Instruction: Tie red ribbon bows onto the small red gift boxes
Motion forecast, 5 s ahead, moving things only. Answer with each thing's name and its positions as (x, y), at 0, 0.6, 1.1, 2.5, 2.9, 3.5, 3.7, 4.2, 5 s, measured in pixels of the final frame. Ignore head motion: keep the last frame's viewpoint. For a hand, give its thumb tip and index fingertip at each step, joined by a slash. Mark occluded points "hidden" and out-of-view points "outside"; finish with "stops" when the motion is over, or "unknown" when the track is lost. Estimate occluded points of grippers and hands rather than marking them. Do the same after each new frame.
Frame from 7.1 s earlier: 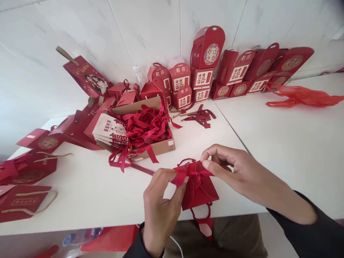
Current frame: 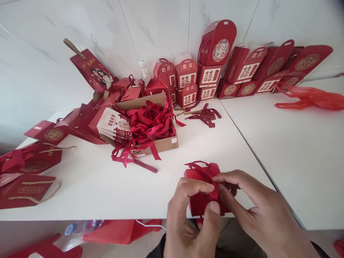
small red gift box with ribbon bow: (206, 191) (209, 190) (208, 189) (202, 196) (205, 196) (209, 196) (215, 194) stops
left hand: (205, 199)/(208, 189) (203, 186)/(209, 188) (207, 193)/(214, 178) (211, 191)/(206, 184) unknown

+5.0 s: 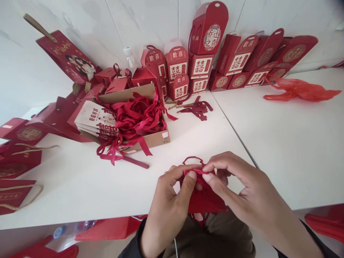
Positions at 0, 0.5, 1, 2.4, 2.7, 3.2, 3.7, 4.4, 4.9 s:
left hand: (196, 170)/(204, 169) (201, 179)/(202, 179) (187, 180)/(199, 171) (188, 185)/(188, 183) (187, 180)/(189, 184) (175, 186)/(176, 191) (174, 188)/(174, 194) (184, 192)/(186, 185) (187, 196)/(187, 186)
right hand: (209, 173)/(205, 176) (207, 184)/(202, 179) (205, 179)/(197, 171) (210, 172)/(206, 174) (209, 174)/(204, 174) (217, 172)/(213, 170) (220, 172)/(216, 169) (202, 184)/(193, 185) (209, 169)/(206, 164)

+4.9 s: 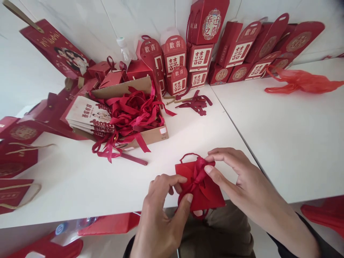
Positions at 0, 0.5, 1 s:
left hand: (185, 193)/(186, 182) (180, 189)/(182, 185) (175, 189)/(178, 188)
right hand: (208, 165)/(205, 160) (216, 161)/(216, 169) (215, 160)/(214, 168)

